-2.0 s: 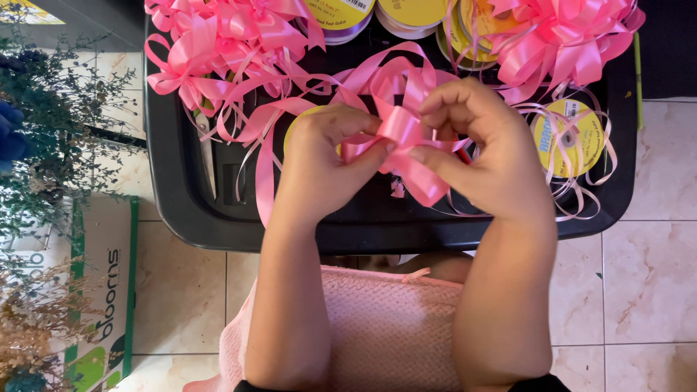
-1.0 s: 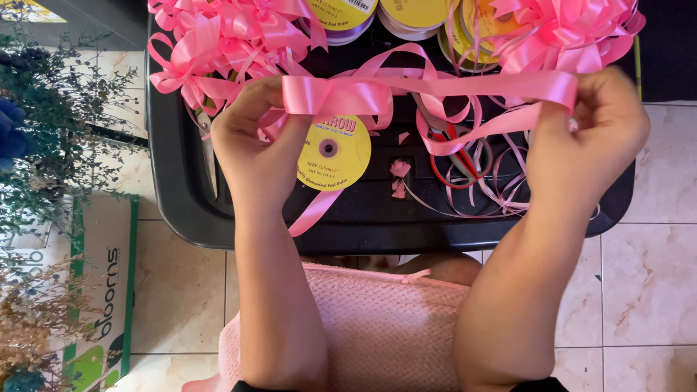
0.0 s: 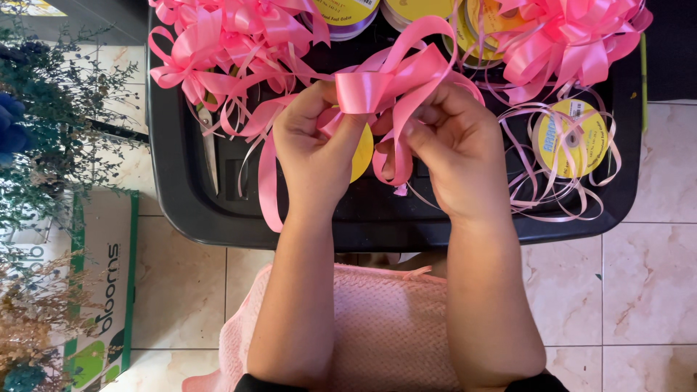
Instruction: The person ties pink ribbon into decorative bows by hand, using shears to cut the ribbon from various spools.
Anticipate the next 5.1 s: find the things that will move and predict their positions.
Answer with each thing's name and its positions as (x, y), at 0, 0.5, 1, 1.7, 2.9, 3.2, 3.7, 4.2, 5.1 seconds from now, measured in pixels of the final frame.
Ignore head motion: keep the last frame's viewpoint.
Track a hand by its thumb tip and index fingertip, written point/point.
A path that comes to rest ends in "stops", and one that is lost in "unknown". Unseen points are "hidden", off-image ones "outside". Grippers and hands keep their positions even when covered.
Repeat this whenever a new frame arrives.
pink ribbon bow: (381, 93) (362, 81) (409, 92) (408, 91) (422, 146) (422, 145) (422, 165) (459, 137) (419, 104)
left hand: (365, 107)/(365, 110) (334, 101)/(330, 113) (398, 108)/(390, 124) (403, 109)/(393, 118) (419, 132)/(404, 157) (418, 148)/(409, 157) (412, 165)/(408, 171) (361, 126)/(393, 94) (410, 133)/(399, 143)
right hand: (401, 121)/(403, 104) (455, 112)/(454, 94) (423, 103)/(444, 104) (418, 93)/(429, 115) (422, 150)/(431, 134) (423, 149)/(436, 136) (424, 170)/(421, 162) (473, 140)/(474, 130) (432, 111)/(448, 106)

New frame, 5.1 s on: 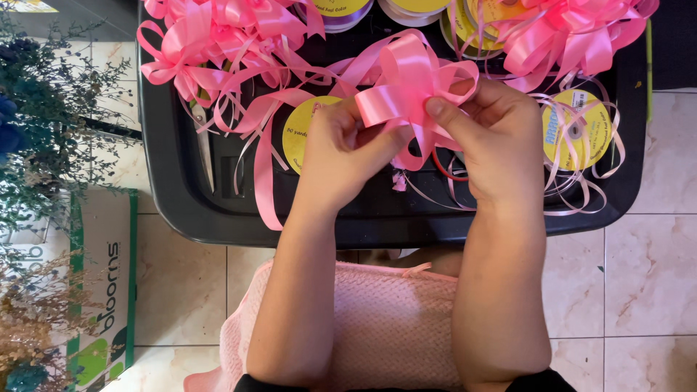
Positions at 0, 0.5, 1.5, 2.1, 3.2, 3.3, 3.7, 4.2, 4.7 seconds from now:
pink ribbon bow: (416, 96) (412, 97) (418, 128) (370, 128) (289, 100) (299, 102) (293, 98) (268, 188) (175, 280)
red-handled shears: (444, 161) (444, 161) (444, 161) (444, 161) (564, 121) (568, 121) (511, 160) (462, 129) (472, 129)
left hand: (407, 127)/(395, 137) (412, 104)/(403, 113) (415, 157)/(408, 149) (359, 131)/(349, 120) (274, 101)/(258, 62) (287, 107)/(283, 87) (283, 103)/(280, 81) (253, 194)/(245, 124) (152, 224)/(187, 258)
right hand: (430, 104)/(446, 98) (422, 105)/(439, 99) (424, 139)/(443, 98) (478, 99)/(499, 66) (532, 118)/(569, 102) (541, 118)/(553, 105) (557, 159)/(464, 172) (507, 114)/(420, 146) (514, 120)/(429, 142)

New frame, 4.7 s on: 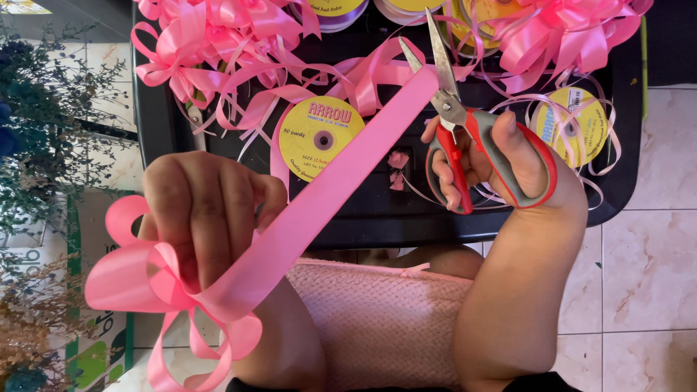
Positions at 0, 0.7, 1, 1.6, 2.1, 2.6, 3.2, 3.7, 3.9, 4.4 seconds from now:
pink ribbon bow: (169, 283) (133, 292) (128, 288) (365, 164) (391, 181) (390, 193) (393, 183) stops
red-handled shears: (466, 128) (464, 123) (468, 125) (438, 126) (410, 114) stops
left hand: (144, 228)/(182, 261) (134, 246)/(141, 269) (127, 259)/(134, 260) (361, 158)/(339, 162) (381, 179)/(364, 179) (377, 196)/(381, 183) (378, 185)/(379, 180) (379, 182)/(352, 184) (380, 183)/(358, 188) (379, 182)/(375, 186)
right hand: (507, 120)/(424, 142) (497, 118)/(428, 140) (483, 118)/(437, 141) (441, 140)/(452, 114) (432, 186)/(410, 132) (419, 178)/(391, 146) (438, 168)/(428, 166) (415, 168)/(421, 168) (417, 169)/(431, 170) (417, 162)/(430, 162)

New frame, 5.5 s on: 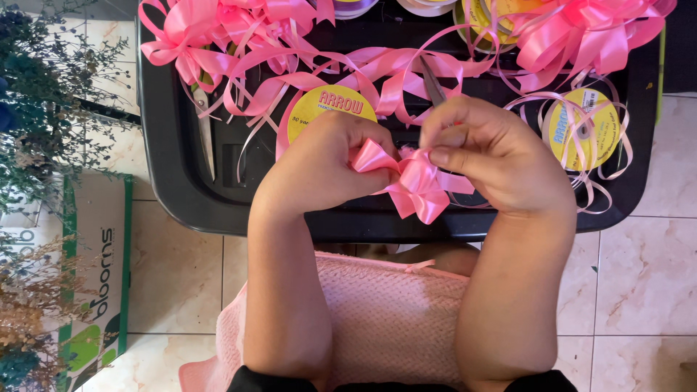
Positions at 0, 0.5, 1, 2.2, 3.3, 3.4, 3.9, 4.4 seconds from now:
pink ribbon bow: (408, 176) (404, 179) (406, 180) (400, 154) (363, 74) (377, 78) (352, 72) (388, 89)
left hand: (388, 177)/(390, 176) (382, 178)/(386, 179) (389, 178)/(391, 179) (385, 157)/(385, 159) (335, 80)/(338, 69) (351, 88)/(350, 83) (334, 69)/(333, 65) (371, 104)/(358, 110)
right hand: (427, 155)/(428, 145) (422, 158)/(422, 149) (420, 167)/(408, 147) (396, 180)/(403, 173) (421, 129)/(424, 105) (418, 115)/(412, 100) (426, 160)/(423, 157) (415, 108)/(396, 111)

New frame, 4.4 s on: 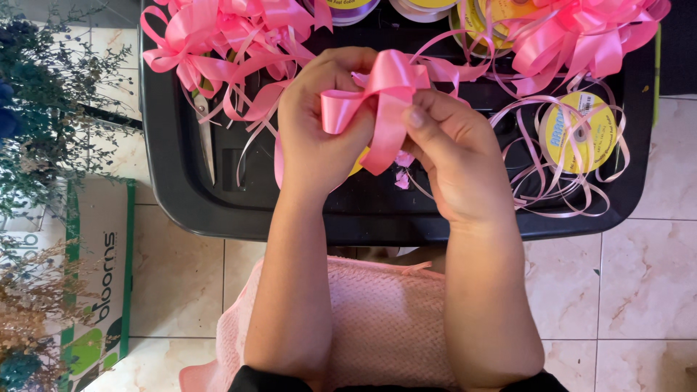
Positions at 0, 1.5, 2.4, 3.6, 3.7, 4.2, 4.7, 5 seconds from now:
pink ribbon bow: (383, 93) (390, 117) (377, 111) (401, 96) (402, 95) (428, 127) (434, 126) (435, 116)
left hand: (367, 107)/(353, 113) (391, 130)/(365, 132) (379, 119)/(354, 126) (398, 104)/(386, 91) (397, 101)/(390, 88) (423, 131)/(426, 119) (428, 126)/(425, 124) (432, 116)/(427, 112)
right hand: (410, 111)/(392, 114) (423, 143)/(415, 129) (419, 169)/(392, 114) (440, 183)/(403, 116) (437, 195)/(392, 133) (446, 127)/(495, 47) (435, 142)/(500, 25) (424, 123)/(485, 34)

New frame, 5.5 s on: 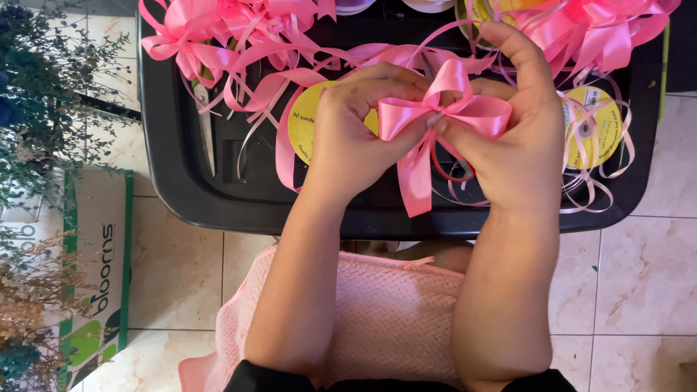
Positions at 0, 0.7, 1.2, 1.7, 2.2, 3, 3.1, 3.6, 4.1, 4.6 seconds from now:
pink ribbon bow: (440, 111) (349, 63) (369, 77) (380, 81) (405, 75) (427, 78) (421, 75) (369, 63) (368, 61) (408, 75)
left hand: (440, 114)/(433, 102) (339, 59)/(324, 64) (361, 67)/(329, 111) (377, 78)/(356, 102) (400, 83)/(389, 74) (415, 93)/(412, 80) (413, 85)/(405, 70) (354, 59)/(350, 57) (359, 63)/(356, 55) (396, 89)/(406, 77)
right hand: (423, 118)/(486, 31) (394, 146)/(392, 149) (421, 121)/(405, 118) (399, 103)/(390, 109) (413, 98)/(416, 100) (436, 95)/(429, 103) (430, 96)/(428, 105) (411, 121)/(415, 114) (423, 113)/(431, 105) (426, 94)/(441, 92)

